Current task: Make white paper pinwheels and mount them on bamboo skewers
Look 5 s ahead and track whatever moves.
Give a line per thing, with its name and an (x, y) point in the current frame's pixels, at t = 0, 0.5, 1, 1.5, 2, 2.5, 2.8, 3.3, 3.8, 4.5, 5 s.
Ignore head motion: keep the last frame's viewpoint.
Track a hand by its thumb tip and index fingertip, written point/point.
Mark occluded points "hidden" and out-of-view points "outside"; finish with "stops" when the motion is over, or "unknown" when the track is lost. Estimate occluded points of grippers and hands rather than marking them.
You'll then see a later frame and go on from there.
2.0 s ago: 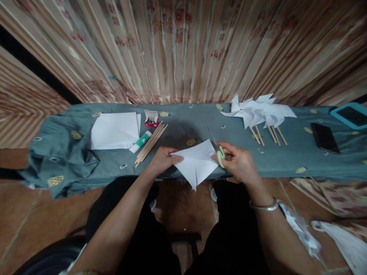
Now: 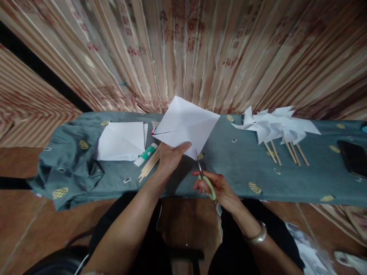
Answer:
white paper square with diagonal slits: (186, 127) (189, 128) (191, 129) (190, 129) (188, 129) (187, 130) (187, 130) (192, 133) (195, 134) (198, 136) (199, 137)
left hand: (191, 142)/(182, 130) (194, 145)/(183, 131) (195, 146)/(187, 137) (194, 145)/(186, 135) (192, 145)/(184, 135) (190, 144)/(185, 138) (191, 146)/(186, 143) (194, 149)/(189, 143) (196, 151)/(190, 145) (198, 153)/(192, 147) (198, 156)/(193, 150)

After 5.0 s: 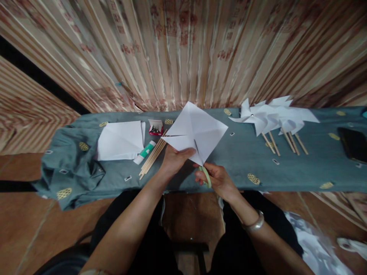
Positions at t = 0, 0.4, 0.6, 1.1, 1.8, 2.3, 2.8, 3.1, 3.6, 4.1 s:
white paper square with diagonal slits: (195, 132) (197, 134) (196, 134) (196, 134) (201, 145) (214, 150) (203, 143) (188, 129) (190, 128) (192, 129)
scissors with light green handles: (203, 167) (204, 166) (205, 167) (205, 167) (251, 152) (243, 154) (232, 151) (216, 170) (211, 175) (210, 174)
left hand: (195, 150)/(190, 145) (197, 151)/(192, 149) (198, 151)/(192, 147) (197, 151)/(192, 146) (190, 157)/(191, 153) (199, 155)/(201, 155) (194, 143)/(193, 140) (178, 132)/(178, 127) (180, 131)/(180, 126) (182, 133)/(183, 128)
right hand: (193, 173)/(192, 169) (195, 172)/(195, 173) (195, 171)/(195, 171) (196, 172)/(194, 171) (240, 158)/(235, 151) (229, 158)/(230, 153) (219, 155)/(220, 151) (212, 175)/(204, 168) (208, 182)/(199, 177) (205, 182)/(199, 178)

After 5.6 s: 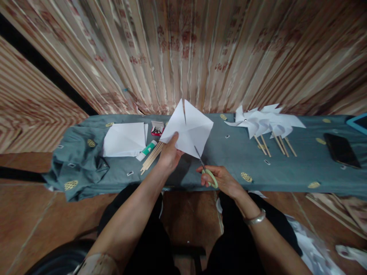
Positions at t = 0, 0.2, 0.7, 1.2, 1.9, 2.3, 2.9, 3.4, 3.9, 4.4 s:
white paper square with diagonal slits: (188, 129) (187, 129) (191, 131) (190, 130) (195, 134) (195, 134) (195, 135) (197, 137) stops
left hand: (178, 133)/(179, 126) (178, 133)/(179, 127) (183, 134)/(182, 129) (183, 135)/(183, 131) (186, 138)/(188, 135) (187, 138)/(189, 136) (187, 139)/(189, 136) stops

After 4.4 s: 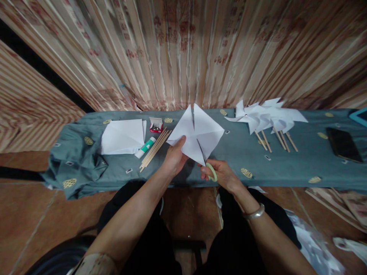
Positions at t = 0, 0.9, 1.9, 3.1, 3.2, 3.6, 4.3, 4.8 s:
white paper square with diagonal slits: (196, 134) (200, 157) (185, 132) (181, 128) (181, 128) (180, 127) (182, 130) (183, 132)
scissors with light green handles: (206, 163) (231, 150) (212, 148) (197, 166) stops
left hand: (187, 137)/(189, 135) (191, 150)/(190, 146) (180, 134)/(175, 126) (174, 131)/(172, 124) (174, 131)/(172, 124) (173, 131)/(171, 124) (179, 140)/(173, 125) (180, 139)/(174, 126)
right hand: (198, 170)/(201, 173) (221, 157)/(221, 149) (203, 152)/(203, 149) (192, 171)/(190, 173) stops

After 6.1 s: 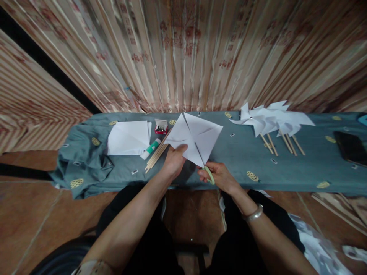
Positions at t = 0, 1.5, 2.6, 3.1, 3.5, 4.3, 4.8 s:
white paper square with diagonal slits: (194, 138) (196, 143) (196, 151) stops
scissors with light green handles: (205, 166) (233, 157) (227, 142) (225, 142) (223, 142) (223, 135) (227, 136)
green and white glue stick: (152, 147) (152, 147) (152, 147) (152, 147) (152, 147) (152, 148) (193, 148)
white glue stick cap: (144, 155) (144, 155) (144, 155) (144, 155) (144, 155) (145, 154) (186, 162)
left hand: (190, 146)/(187, 135) (196, 147)/(193, 142) (184, 167)/(179, 162) (176, 174)/(173, 166) (159, 156)/(160, 151) (151, 154)/(151, 148) (189, 150)/(190, 152)
right hand: (196, 174)/(198, 174) (235, 163)/(239, 153) (228, 149)/(230, 147) (230, 148)/(231, 145) (229, 147)/(228, 147) (221, 137)/(223, 134) (192, 145)/(185, 145)

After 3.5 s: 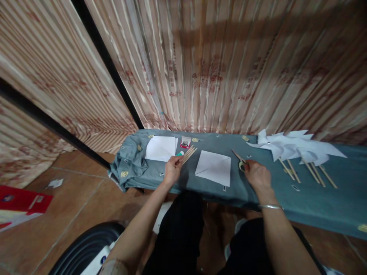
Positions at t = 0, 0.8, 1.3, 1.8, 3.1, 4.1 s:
green and white glue stick: (179, 154) (178, 157) (211, 158) (227, 151) (223, 156) (220, 157)
white glue stick cap: (172, 161) (173, 161) (206, 168) (203, 166) (175, 159) (175, 159)
left hand: (184, 163)/(185, 159) (177, 161)/(177, 157) (208, 159)/(209, 162) (207, 165)/(206, 165) (220, 179)/(220, 170) (221, 180)/(220, 170)
right hand: (246, 165)/(245, 166) (238, 156)/(241, 153) (211, 156)/(206, 156) (227, 146)/(225, 149) (217, 159)/(219, 156) (214, 161)/(217, 162)

